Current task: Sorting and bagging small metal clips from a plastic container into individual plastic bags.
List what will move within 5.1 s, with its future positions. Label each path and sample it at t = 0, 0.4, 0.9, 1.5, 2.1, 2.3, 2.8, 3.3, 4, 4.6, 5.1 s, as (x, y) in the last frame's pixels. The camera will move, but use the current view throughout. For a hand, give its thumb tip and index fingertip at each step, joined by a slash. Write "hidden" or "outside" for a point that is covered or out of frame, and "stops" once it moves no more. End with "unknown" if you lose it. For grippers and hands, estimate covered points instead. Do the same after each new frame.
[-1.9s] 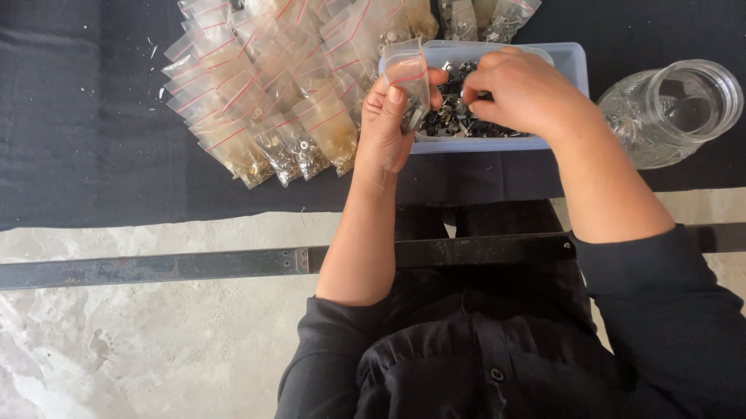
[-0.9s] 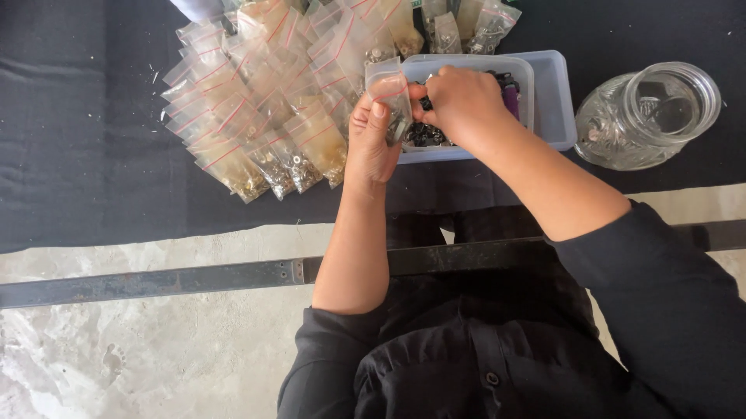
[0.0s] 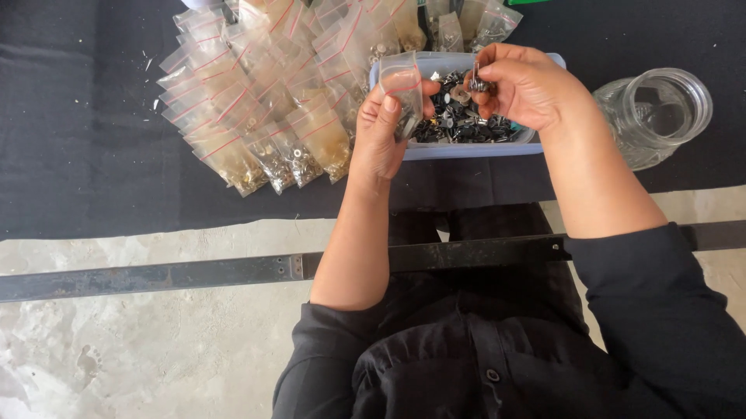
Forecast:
handful of small metal clips: (478, 80) (499, 84) hidden hidden (520, 74) hidden hidden hidden (533, 79) hidden hidden
right hand: (479, 74)/(481, 69) (501, 69)/(489, 59) (480, 122)/(481, 117) (462, 120)/(449, 116) (530, 22)/(524, 63) (488, 75)/(486, 82) (481, 69)/(473, 75) (499, 96)/(488, 97) (512, 44)/(513, 77) (465, 95)/(468, 89) (474, 87)/(470, 80)

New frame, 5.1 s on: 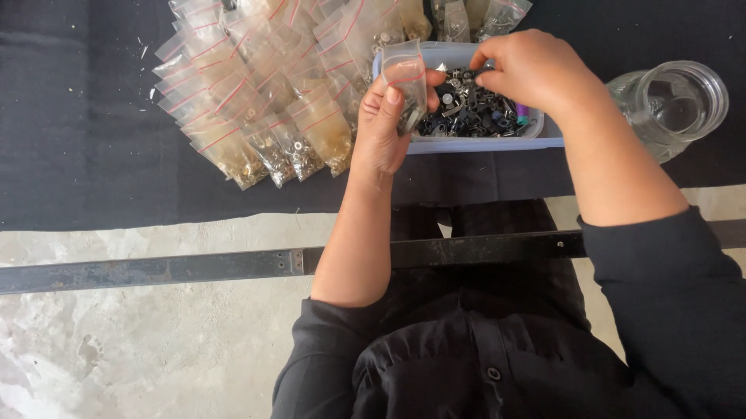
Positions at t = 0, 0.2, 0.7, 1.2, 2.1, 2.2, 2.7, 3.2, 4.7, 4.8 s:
right hand: (482, 79)/(478, 71) (469, 80)/(467, 80) (479, 89)/(472, 78) (473, 83)/(471, 86) (473, 74)/(469, 66) (459, 75)/(458, 65) (478, 59)/(476, 64) (491, 73)/(487, 68) (515, 56)/(526, 81) (482, 90)/(481, 97)

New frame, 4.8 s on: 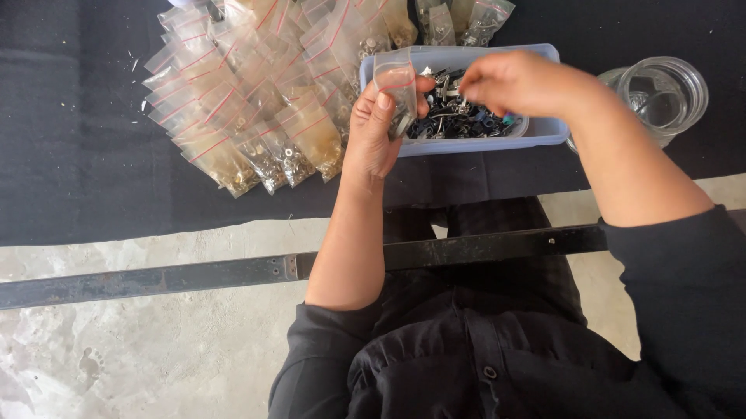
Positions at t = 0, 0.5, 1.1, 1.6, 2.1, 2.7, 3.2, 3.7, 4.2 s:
clear zip bag of silver clips: (396, 93) (396, 93) (399, 94) (397, 95) (419, 93) (450, 96) (433, 97) (445, 82) (454, 82)
handful of small metal clips: hidden hidden hidden hidden (505, 83) (511, 63) (491, 72) (510, 37) (504, 16)
left hand: (386, 97)/(412, 77) (387, 96)/(412, 77) (389, 98)/(414, 79) (387, 98)/(414, 76) (418, 105)/(431, 77) (455, 112)/(455, 76) (440, 101)/(442, 72) (449, 99)/(453, 62) (459, 98)/(462, 63)
right hand: (466, 91)/(466, 98) (468, 90)/(465, 95) (463, 109)/(462, 112) (465, 96)/(464, 95) (506, 67)/(493, 73) (512, 39)/(499, 40) (500, 60)/(493, 46) (518, 20)/outside outside

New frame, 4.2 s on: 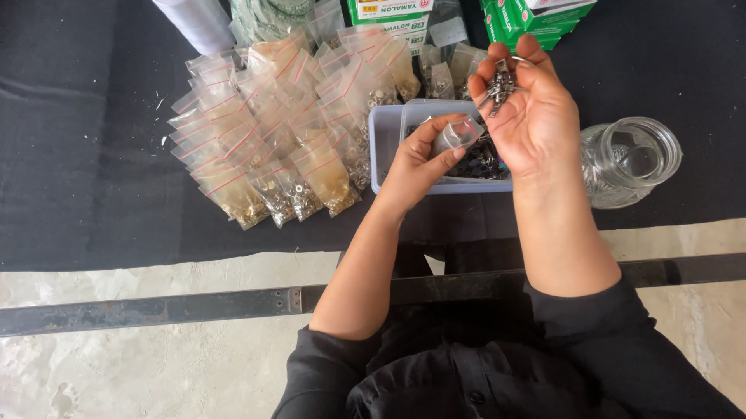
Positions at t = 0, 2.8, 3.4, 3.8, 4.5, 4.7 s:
clear zip bag of silver clips: (457, 136) hidden (422, 147) (413, 143) stops
right hand: (515, 67)/(521, 45) (488, 293)/(469, 291) (509, 144)/(502, 141) (453, 124)/(445, 131) (480, 113)/(470, 111) (478, 124)/(463, 121)

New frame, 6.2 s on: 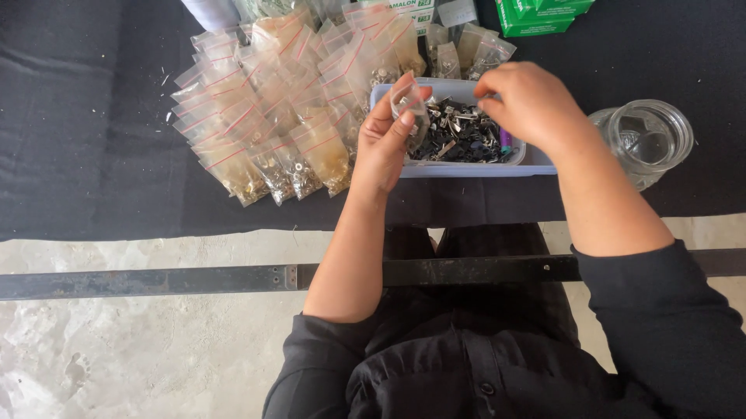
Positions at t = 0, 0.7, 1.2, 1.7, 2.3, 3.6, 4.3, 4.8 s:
clear zip bag of silver clips: (409, 112) (413, 114) (441, 118) (446, 124) (449, 113) (452, 120) (547, 3) (473, 29)
silver metal clip: hidden hidden (484, 87) (454, 115) hidden hidden hidden hidden
left hand: (411, 114)/(410, 78) (414, 117)/(414, 80) (449, 136)/(443, 92) (452, 140)/(451, 98) (455, 145)/(442, 84) (462, 146)/(461, 112) (465, 152)/(473, 111) (468, 152)/(479, 114)
right hand: (483, 100)/(481, 100) (460, 116)/(462, 119) (483, 90)/(484, 76) (463, 109)/(446, 104) (461, 122)/(460, 115) (481, 93)/(486, 82) outside outside/(482, 10)

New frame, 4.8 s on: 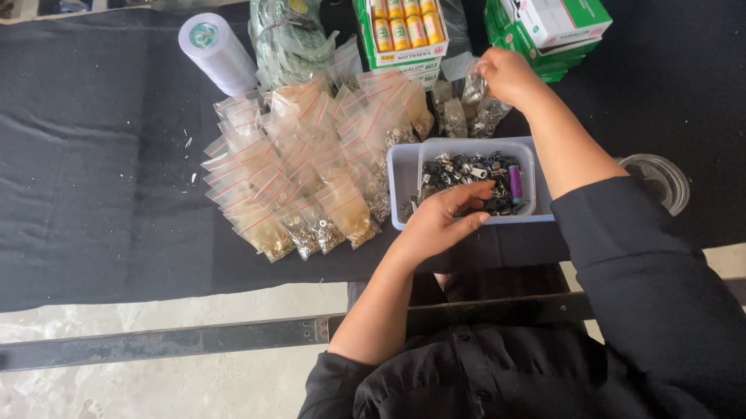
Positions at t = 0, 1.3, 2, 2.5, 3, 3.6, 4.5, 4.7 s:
clear zip bag of silver clips: (473, 88) (457, 108) stops
yellowish zip bag: (471, 108) (473, 94) (505, 72) (475, 181) (471, 196) (473, 200) (466, 216) (459, 224)
left hand: (484, 218)/(491, 182) (483, 214)/(491, 182) (478, 211)/(485, 183) (469, 188)/(462, 154) (472, 197)/(476, 183) (471, 184)/(483, 177) (467, 203)/(481, 185) (465, 220)/(477, 197)
right hand: (481, 64)/(480, 71) (483, 79)/(485, 76) (518, 64)/(519, 67) (486, 161)/(480, 160) (479, 180)/(478, 172) (481, 181)/(487, 180) (481, 207)/(473, 212) (480, 214)/(470, 217)

